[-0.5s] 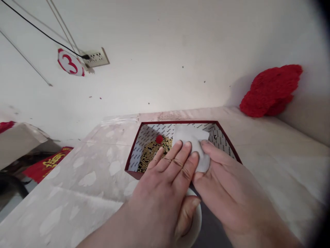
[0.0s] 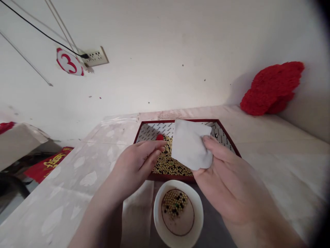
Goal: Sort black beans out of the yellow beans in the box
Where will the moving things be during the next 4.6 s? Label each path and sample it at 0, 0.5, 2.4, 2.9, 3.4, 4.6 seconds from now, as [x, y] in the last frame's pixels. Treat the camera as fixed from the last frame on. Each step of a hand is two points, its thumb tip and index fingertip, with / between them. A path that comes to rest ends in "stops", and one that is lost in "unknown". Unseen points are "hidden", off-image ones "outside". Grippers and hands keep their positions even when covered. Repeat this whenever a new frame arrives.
white wipe: [191, 144] [194, 137] [176, 151] [202, 132] [200, 133] [193, 135]
left hand: [159, 155]/[167, 147] [156, 158]/[157, 157] [173, 156]/[173, 166] [175, 194]/[172, 197] [161, 155]/[160, 154] [158, 147]/[159, 150]
right hand: [196, 161]/[189, 153] [198, 130]/[193, 128] [178, 146]/[177, 144] [212, 129]/[211, 130] [208, 124]/[211, 123] [199, 127]/[201, 120]

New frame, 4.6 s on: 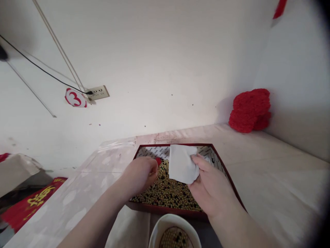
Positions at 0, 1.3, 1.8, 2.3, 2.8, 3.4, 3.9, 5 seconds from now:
white wipe: [183, 163] [168, 186] [168, 185] [168, 178] [174, 173] [176, 173] [167, 181] [160, 177]
left hand: [154, 176]/[155, 179] [163, 178]/[165, 185] [162, 179]/[163, 186] [168, 186]/[168, 197] [178, 220]/[178, 221] [184, 232]/[176, 239] [149, 182]/[147, 172] [146, 169]/[150, 170]
right hand: [187, 155]/[189, 148] [167, 173]/[169, 168] [167, 175]/[168, 171] [169, 173]/[175, 173] [179, 162]/[184, 159] [179, 163]/[182, 150] [172, 169]/[170, 159] [181, 158]/[178, 161]

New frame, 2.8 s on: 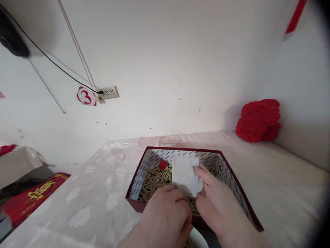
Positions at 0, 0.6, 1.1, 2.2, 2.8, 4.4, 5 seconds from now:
white wipe: [186, 176] [187, 176] [180, 183] [170, 179] [172, 180] [201, 159] [197, 161]
left hand: [188, 225]/[187, 226] [193, 238]/[184, 245] [162, 183]/[160, 173] [156, 170]/[160, 171] [158, 169]/[162, 172] [153, 193]/[153, 191] unknown
right hand: [191, 165]/[196, 162] [192, 166]/[193, 154] [186, 172]/[182, 162] [193, 161]/[189, 164] [189, 163]/[185, 164] [205, 152]/[204, 147] [202, 154]/[198, 147]

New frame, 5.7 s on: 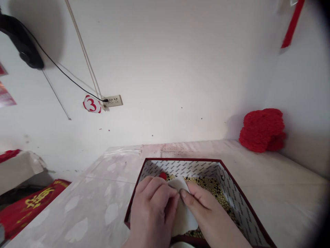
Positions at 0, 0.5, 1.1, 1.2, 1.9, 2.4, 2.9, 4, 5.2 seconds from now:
white wipe: [182, 205] [182, 199] [181, 202] [181, 202] [188, 184] [188, 183] [188, 184] [185, 193] [181, 194]
left hand: [174, 192]/[177, 199] [173, 196]/[177, 201] [173, 193]/[178, 189] [173, 193]/[178, 189] [197, 244]/outside [167, 204]/[169, 205] [162, 216]/[161, 214] [177, 190]/[182, 189] [171, 189]/[176, 190]
right hand: [180, 189]/[175, 197] [181, 190]/[181, 204] [182, 190]/[182, 205] [181, 191]/[181, 205] [195, 175]/[190, 177] [194, 173]/[188, 172] [195, 173]/[191, 168] [188, 181]/[183, 189] [183, 185]/[175, 190]

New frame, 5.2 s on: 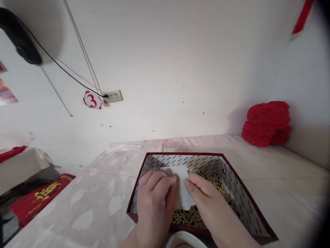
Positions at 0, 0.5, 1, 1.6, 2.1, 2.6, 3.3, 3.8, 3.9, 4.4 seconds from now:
white wipe: [181, 187] [182, 179] [187, 175] [194, 169] [193, 169] [190, 170] [180, 186] [182, 187] [181, 187] [181, 182]
left hand: [172, 182]/[177, 182] [186, 199]/[188, 209] [186, 224]/[187, 230] [167, 212]/[167, 209] unknown
right hand: [184, 178]/[176, 183] [191, 173]/[187, 168] [194, 170]/[188, 163] [202, 165]/[201, 161] [202, 164]/[203, 161] [198, 165]/[197, 164] [182, 177]/[172, 171] [180, 181]/[173, 174] [179, 182]/[171, 174] [184, 177]/[179, 171]

